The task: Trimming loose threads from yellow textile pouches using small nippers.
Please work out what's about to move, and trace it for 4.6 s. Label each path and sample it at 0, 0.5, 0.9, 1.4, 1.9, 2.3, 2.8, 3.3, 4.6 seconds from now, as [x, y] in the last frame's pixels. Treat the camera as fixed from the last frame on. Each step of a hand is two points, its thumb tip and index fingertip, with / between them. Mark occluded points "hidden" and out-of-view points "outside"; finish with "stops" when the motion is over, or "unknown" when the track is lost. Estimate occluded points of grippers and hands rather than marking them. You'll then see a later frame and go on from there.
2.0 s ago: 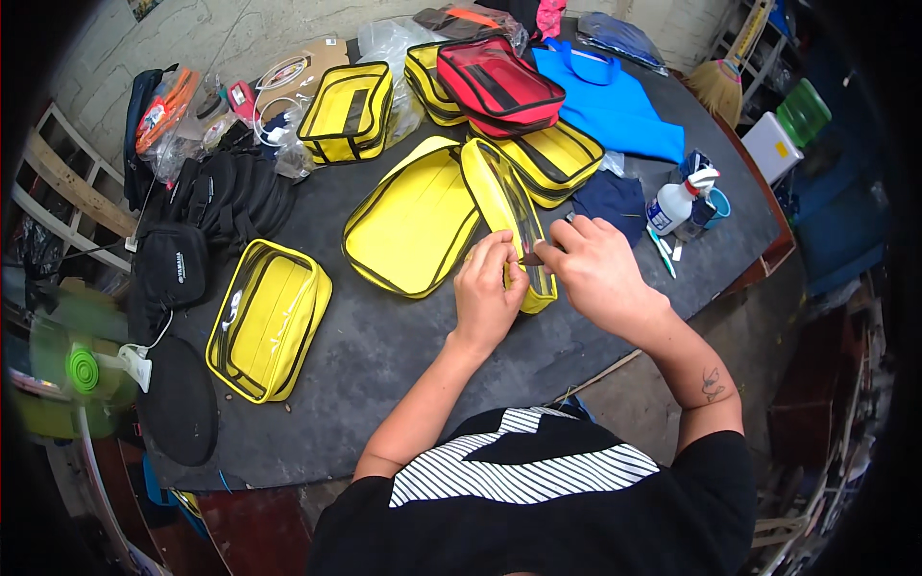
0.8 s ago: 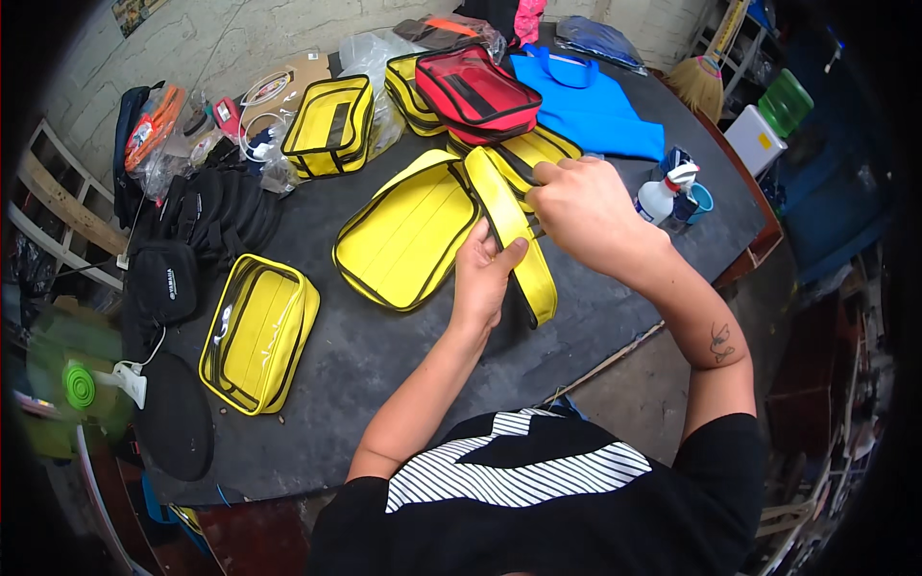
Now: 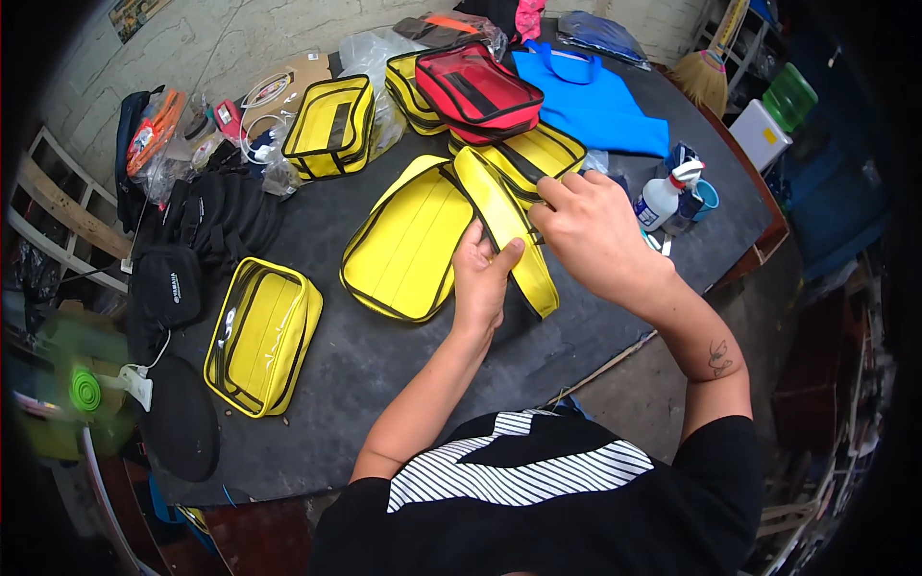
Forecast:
yellow pouch with clear lid: [447, 233] [445, 243] [456, 241] [455, 241] [457, 241] [453, 241] [451, 239] [451, 238] [371, 158]
teal thread nippers: [536, 233] [525, 273] [500, 308] [512, 290] [533, 290] [554, 285] [552, 291] [549, 290] [571, 267]
red lighter: [567, 228] [567, 228] [567, 228] [567, 228] [567, 228] [567, 228] [567, 228] [567, 228] [458, 248]
left hand: [524, 242]/[507, 210] [495, 286]/[503, 240] [491, 287]/[497, 250] [497, 296]/[500, 255] [512, 310]/[509, 257] [538, 319]/[514, 253] [538, 313]/[512, 249] [536, 310]/[512, 250] [421, 224]/[428, 222]
right hand: [553, 231]/[558, 228] [553, 276]/[535, 267] [524, 319]/[509, 309] [536, 307]/[521, 293] [558, 291]/[546, 278] [576, 287]/[574, 275] [572, 302]/[567, 287] [568, 302]/[565, 284] [453, 251]/[461, 246]

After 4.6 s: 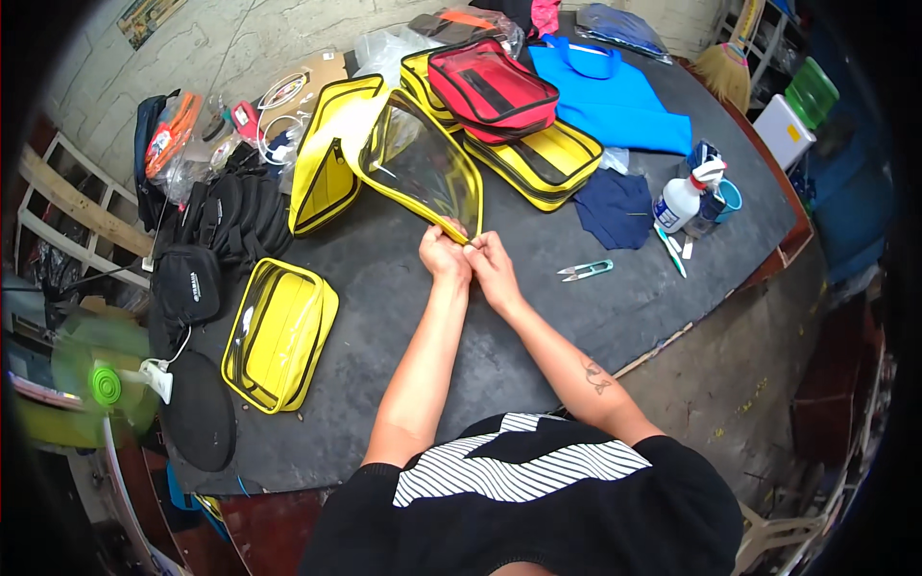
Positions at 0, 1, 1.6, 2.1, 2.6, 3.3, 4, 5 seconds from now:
yellow pouch with clear lid: [386, 158] [379, 172] [383, 170] [383, 171] [381, 156] [454, 234] [400, 298] [430, 273]
red lighter: [474, 248] [468, 259] [473, 259] [475, 259] [480, 235] [517, 241] [557, 247] [557, 247]
navy blue cloth: [614, 209] [614, 209] [614, 209] [614, 209] [614, 209] [614, 209] [614, 209] [715, 310]
left hand: [437, 224]/[445, 221] [424, 230]/[441, 236] [430, 230]/[445, 236] [432, 229]/[446, 233] [437, 197]/[453, 209] [404, 246]/[430, 240] [437, 276]/[424, 230] [486, 234]/[465, 234]
right hand: [469, 251]/[477, 246] [456, 258]/[472, 252] [459, 257]/[476, 253] [461, 258]/[477, 254] [467, 231]/[481, 233] [556, 218]/[517, 223] [509, 223]/[501, 232] [743, 284]/[743, 293]

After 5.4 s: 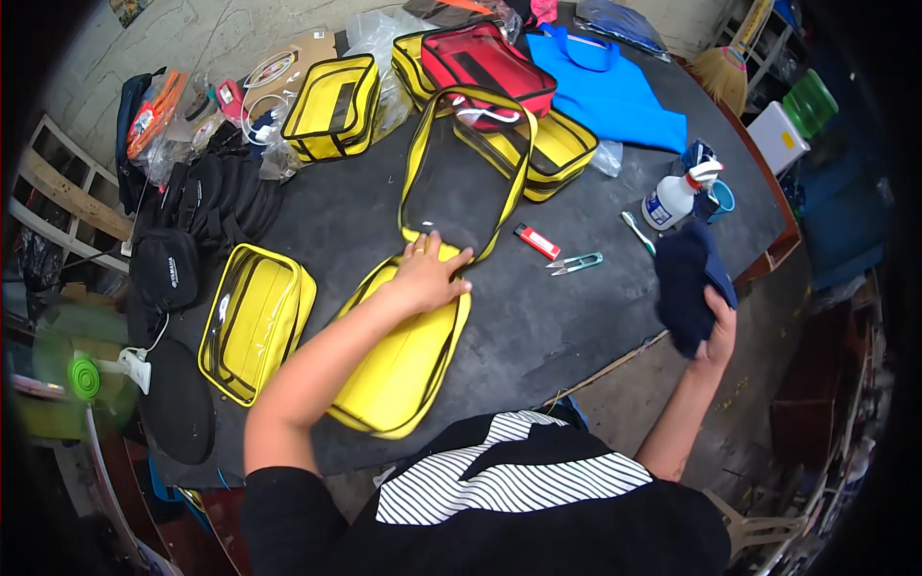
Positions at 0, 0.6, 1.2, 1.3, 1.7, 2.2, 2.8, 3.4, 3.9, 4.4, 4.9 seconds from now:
yellow pouch with clear lid: [432, 266] [416, 312] [413, 309] [418, 306] [415, 308] [410, 310] [435, 316] [412, 262] [411, 267] [412, 268] [435, 260]
navy blue cloth: [691, 285] [508, 198] [452, 249] [472, 226] [484, 211] [530, 226] [628, 256] [454, 289] [446, 272] [438, 277] [625, 293]
left hand: [468, 286]/[468, 251] [447, 354]/[457, 304] [440, 366]/[456, 317] [443, 364]/[461, 314] unknown
right hand: [706, 289]/[702, 260] [452, 221]/[457, 192] [422, 269]/[433, 232] [432, 250]/[447, 214] [440, 233]/[451, 194] [539, 242]/[534, 209] [633, 256]/[639, 233] [424, 319]/[414, 283] [413, 289]/[405, 258] [410, 294]/[402, 263] [591, 278]/[590, 253]

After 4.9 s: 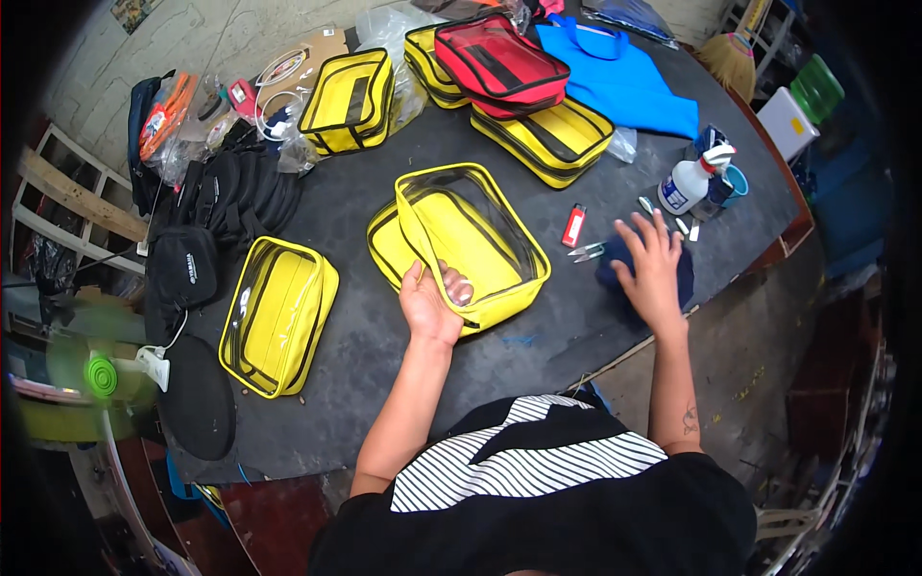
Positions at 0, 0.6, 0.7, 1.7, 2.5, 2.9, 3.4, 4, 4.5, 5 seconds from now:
yellow pouch with clear lid: [458, 248] [457, 241] [463, 241] [468, 253] [435, 194] [436, 199] [439, 199] [441, 206] [392, 185] [384, 196]
left hand: [415, 261]/[440, 268] [436, 243]/[447, 233] [435, 242]/[446, 231] [430, 221]/[459, 180] [351, 210]/[377, 149] [373, 218]/[402, 167] [368, 216]/[391, 159] [351, 219]/[377, 164] [319, 199]/[338, 150] [309, 199]/[324, 160]
right hand: [611, 263]/[610, 238] [615, 255]/[598, 278] [649, 238]/[617, 271] [492, 150]/[499, 164] [497, 190]/[500, 172] [514, 162]/[512, 174] [507, 196]/[508, 186] [515, 211]/[519, 207] [486, 340]/[471, 329] [479, 344]/[488, 293]

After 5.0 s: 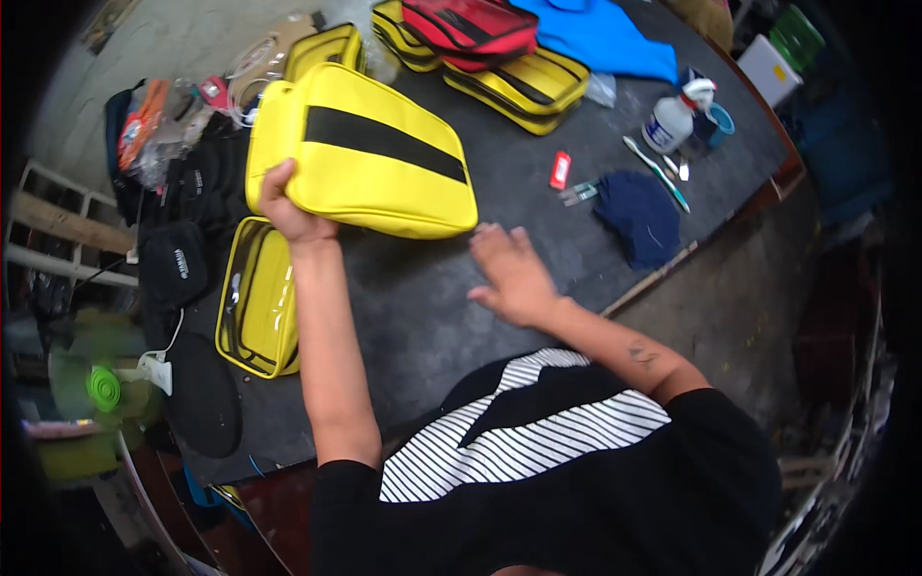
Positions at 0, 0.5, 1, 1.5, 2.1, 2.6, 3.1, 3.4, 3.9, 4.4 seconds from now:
yellow pouch with clear lid: [363, 153] [407, 153] [401, 174] [403, 176] [402, 174] [397, 175] [396, 177] [396, 176] [398, 174] [402, 165]
teal thread nippers: [579, 193] [579, 193] [570, 192] [527, 203] [510, 199] [507, 201] [505, 198] [502, 201] [638, 194] [494, 180]
left hand: [287, 163]/[300, 125] [343, 163]/[357, 126] [340, 185]/[359, 169] [340, 173]/[355, 164] [344, 176]/[358, 163] [345, 180]/[356, 170] [350, 180]/[356, 176] [349, 182]/[360, 173] [352, 177]/[365, 169] [384, 155]/[401, 148]
right hand: [477, 299]/[480, 245] [650, 263]/[650, 248] [568, 201]/[564, 193] [527, 208]/[524, 202] [498, 208]/[508, 205] [503, 208]/[511, 204] [500, 206]/[510, 202] [496, 209]/[506, 204] [729, 191]/[686, 191] [480, 196]/[475, 179]

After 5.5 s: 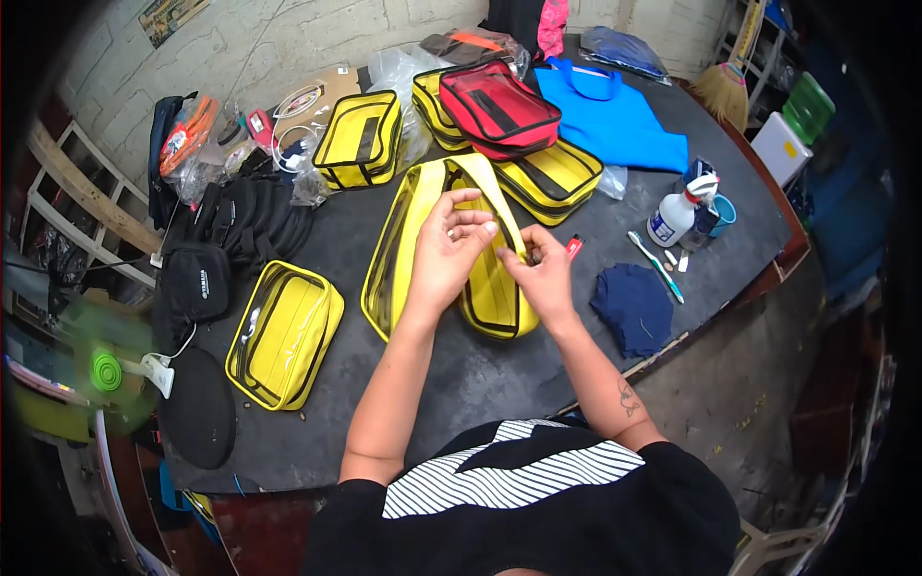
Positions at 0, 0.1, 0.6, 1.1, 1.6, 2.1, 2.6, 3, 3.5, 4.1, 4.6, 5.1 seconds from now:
yellow pouch with clear lid: [447, 248] [442, 244] [420, 244] [416, 250] [418, 251] [414, 252] [416, 255] [415, 252] [408, 256] [422, 254] [489, 220] [461, 220]
teal thread nippers: [529, 258] [523, 265] [501, 284] [515, 238] [479, 234] [476, 233] [478, 232] [483, 234] [509, 230] [548, 269] [562, 287] [562, 287]
left hand: [493, 227]/[478, 196] [496, 232]/[479, 204] [457, 228]/[462, 226] [470, 231]/[462, 213] [457, 230]/[461, 230] [458, 229]/[462, 230] [462, 230]/[466, 231] [461, 227]/[465, 234] [429, 216]/[433, 223] [493, 222]/[482, 228] [488, 229]/[491, 197] [482, 271]/[463, 185]
right hand: [498, 253]/[511, 248] [491, 260]/[506, 253] [469, 283]/[486, 260] [496, 251]/[503, 219] [494, 246]/[491, 231] [492, 245]/[493, 231] [494, 245]/[496, 233] [497, 245]/[501, 234] [493, 253]/[499, 215] [536, 282]/[556, 253] [557, 172]/[527, 163] [519, 185]/[524, 186]

